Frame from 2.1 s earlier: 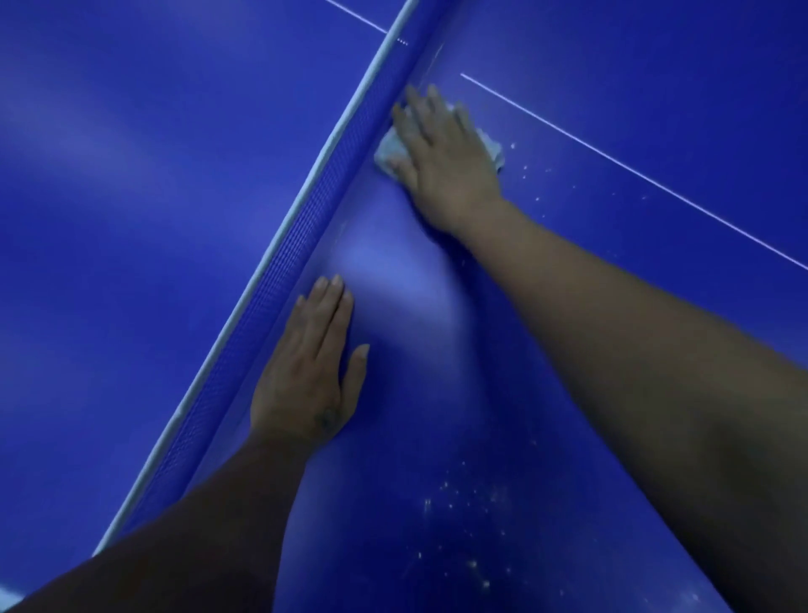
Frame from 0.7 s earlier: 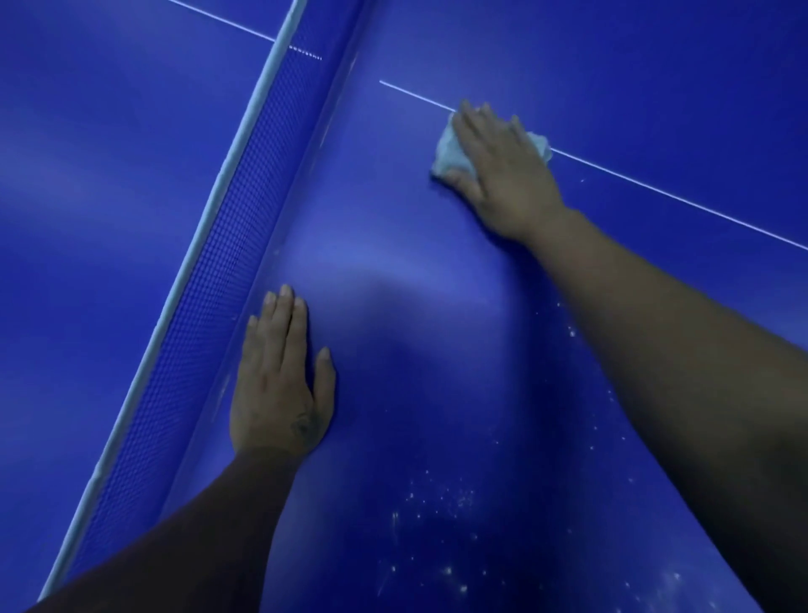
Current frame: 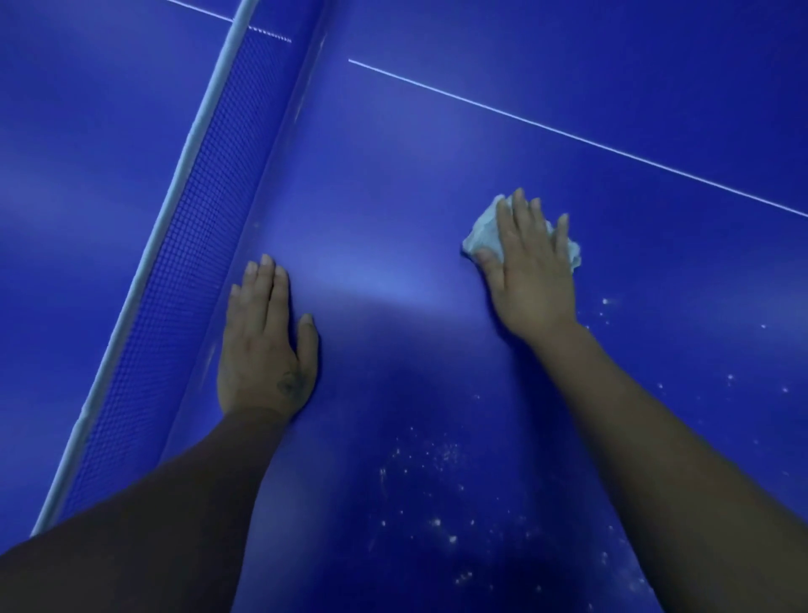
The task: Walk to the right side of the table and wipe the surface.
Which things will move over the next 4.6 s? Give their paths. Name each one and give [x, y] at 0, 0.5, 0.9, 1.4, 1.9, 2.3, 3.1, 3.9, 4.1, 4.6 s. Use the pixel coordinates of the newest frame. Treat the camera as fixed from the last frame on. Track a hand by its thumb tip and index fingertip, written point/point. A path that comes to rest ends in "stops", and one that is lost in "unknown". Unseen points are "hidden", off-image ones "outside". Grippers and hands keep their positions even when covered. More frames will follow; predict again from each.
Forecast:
light blue cloth: [520, 238] [494, 284] [361, 195] [401, 299] [483, 237] [487, 404] [463, 334] [367, 477] [378, 439] [429, 516]
left hand: [300, 312]/[269, 268] [296, 377]/[270, 329] [288, 371]/[269, 326] [284, 371]/[269, 325] [284, 372]/[270, 326] [285, 372]/[270, 327] [283, 453]/[262, 404] stops
right hand: [482, 245]/[508, 202] [455, 290]/[489, 245] [318, 212]/[338, 160] [368, 327]/[368, 274] [449, 252]/[456, 206] [454, 421]/[465, 369] [426, 344]/[446, 294] [345, 502]/[325, 449] [371, 457]/[340, 416] [397, 532]/[404, 478]

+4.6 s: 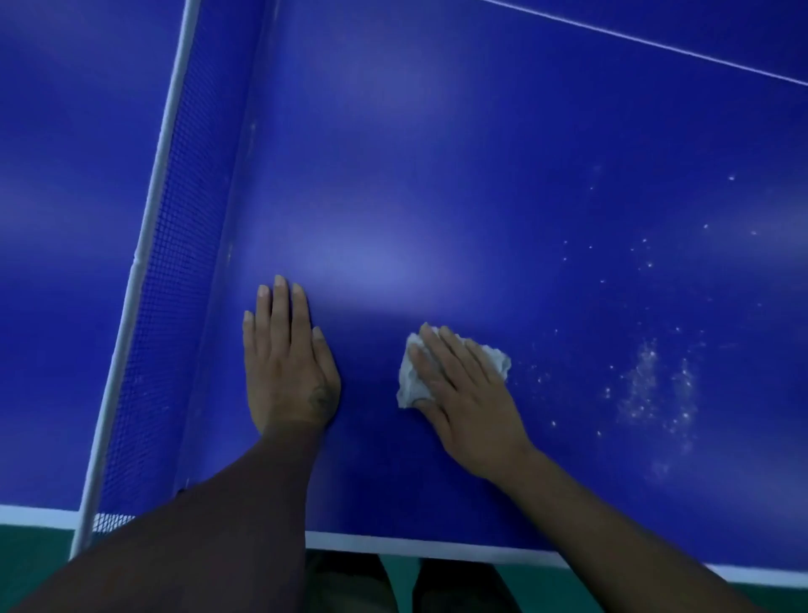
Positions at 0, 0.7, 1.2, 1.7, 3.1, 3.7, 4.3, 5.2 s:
light blue cloth: [449, 368] [460, 318] [477, 445] [457, 432] [517, 486] [375, 489] [389, 510] [502, 232]
left hand: [307, 328]/[284, 288] [303, 373]/[288, 327] [304, 373]/[290, 328] [304, 371]/[290, 327] [295, 422]/[282, 376] [294, 423]/[280, 378] [292, 428]/[281, 381] [457, 249]/[422, 216]
right hand: [423, 388]/[423, 338] [433, 330]/[432, 285] [446, 458]/[461, 410] [428, 441]/[442, 394] [490, 476]/[511, 439] [335, 505]/[350, 455] [358, 523]/[385, 478] [481, 254]/[482, 207]

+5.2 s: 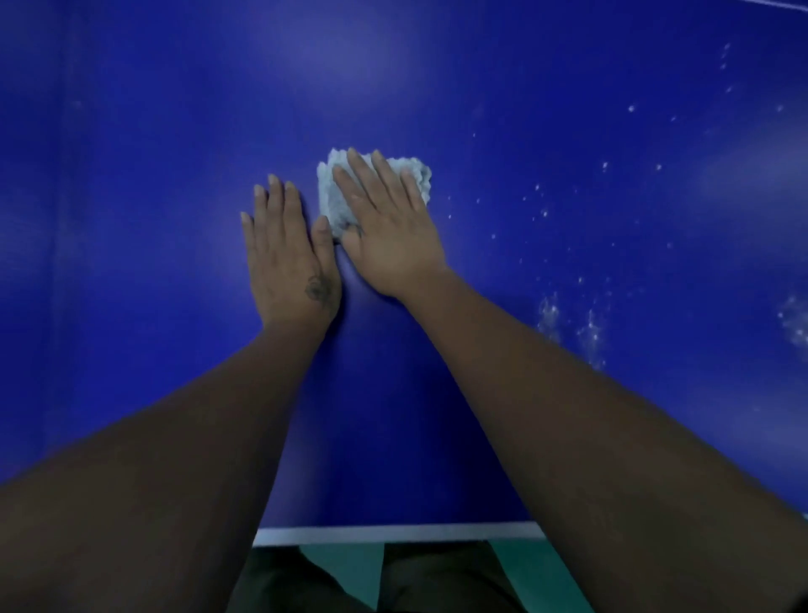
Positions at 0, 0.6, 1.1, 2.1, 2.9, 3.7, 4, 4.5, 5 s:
light blue cloth: [372, 192] outside [461, 132] [556, 194] [467, 168] [541, 286] [551, 222] [489, 187] [430, 315]
left hand: [312, 215]/[278, 184] [349, 161]/[312, 123] [349, 163]/[313, 121] [350, 163]/[313, 122] [351, 251]/[328, 210] [349, 254]/[327, 211] [351, 251]/[329, 210] [349, 334]/[322, 292] [346, 336]/[320, 293]
right hand: [349, 219]/[347, 167] [467, 20]/outside [432, 158]/[438, 110] [529, 208]/[542, 170] [439, 191]/[438, 142] [514, 307]/[519, 261] [527, 235]/[538, 194] [454, 202]/[465, 157] [411, 346]/[395, 297]

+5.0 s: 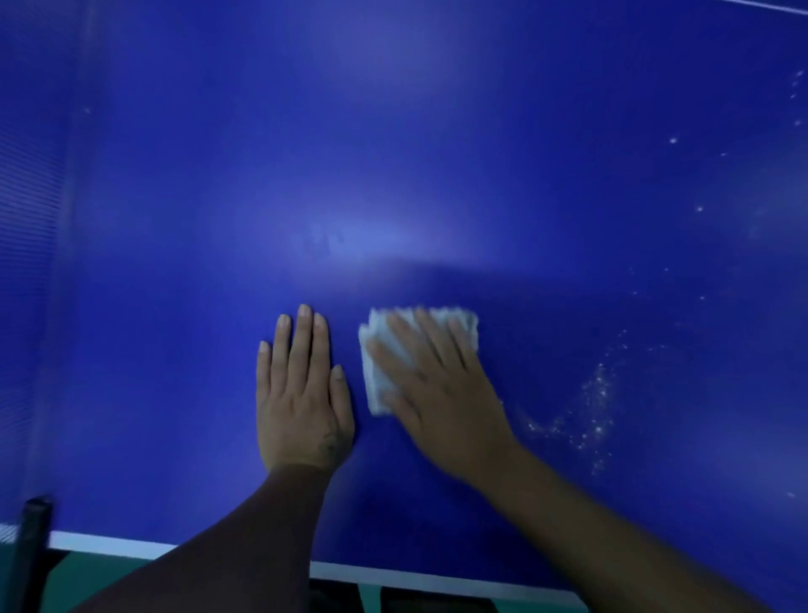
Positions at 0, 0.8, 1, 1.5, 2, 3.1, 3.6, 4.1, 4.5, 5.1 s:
light blue cloth: [418, 355] [529, 399] [542, 373] [525, 430] [395, 498] [464, 564] [447, 554] [393, 565] [386, 547] [502, 362]
left hand: [329, 367]/[306, 321] [330, 367]/[308, 318] [329, 368]/[309, 320] [302, 451]/[284, 400] [302, 446]/[286, 399] [305, 448]/[286, 401] [306, 448]/[287, 400] [305, 448]/[286, 399] [304, 450]/[286, 400] [407, 382]/[381, 338]
right hand: [394, 386]/[381, 334] [497, 415]/[515, 366] [510, 383]/[536, 339] [492, 429]/[530, 389] [371, 521]/[364, 468] [435, 577]/[451, 527] [419, 565]/[439, 515] [371, 580]/[374, 531] [354, 560]/[373, 511] [476, 378]/[476, 330]

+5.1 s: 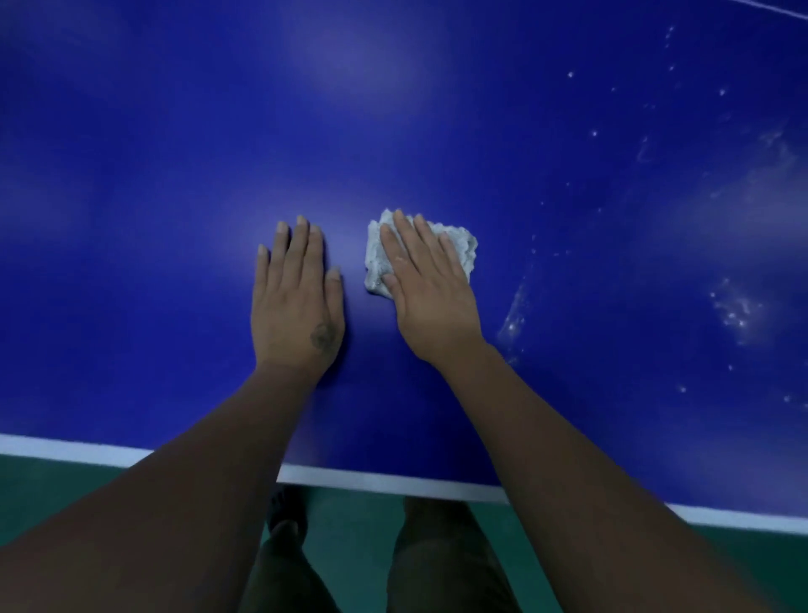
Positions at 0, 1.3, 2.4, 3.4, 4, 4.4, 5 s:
light blue cloth: [419, 254] [542, 121] [615, 78] [542, 125] [605, 216] [583, 255] [508, 272]
left hand: [327, 266]/[305, 229] [457, 140]/[423, 97] [453, 138]/[422, 95] [450, 158]/[427, 116] [430, 246]/[414, 200] stops
right hand: [395, 267]/[395, 224] [516, 139]/[512, 100] [586, 78]/[607, 48] [514, 143]/[516, 104] [577, 231]/[591, 193] [553, 272]/[566, 229] [486, 297]/[481, 246]

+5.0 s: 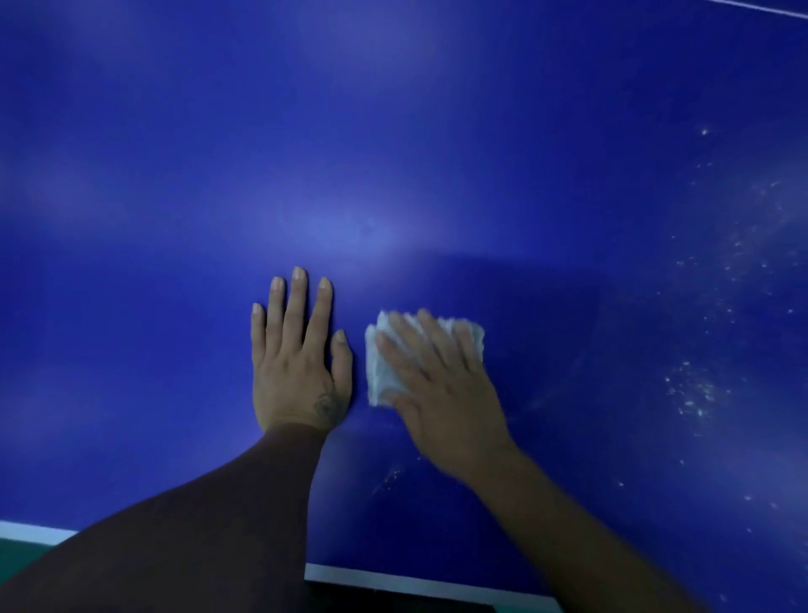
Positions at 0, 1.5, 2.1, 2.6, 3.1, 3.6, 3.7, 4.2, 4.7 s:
light blue cloth: [422, 356] [426, 329] [540, 392] [519, 464] [477, 463] [385, 553] [425, 544] [374, 566] [335, 553]
left hand: [332, 329]/[314, 281] [289, 413]/[278, 366] [288, 414]/[278, 364] [291, 418]/[279, 366] [256, 455]/[255, 405] [256, 453]/[254, 402] [257, 453]/[254, 403] stops
right hand: [398, 383]/[391, 328] [395, 355]/[410, 301] [512, 404]/[552, 366] [493, 460]/[542, 434] [453, 464]/[498, 428] [365, 573]/[367, 522] [403, 557]/[413, 505] [345, 587]/[356, 534] [314, 569]/[316, 525]

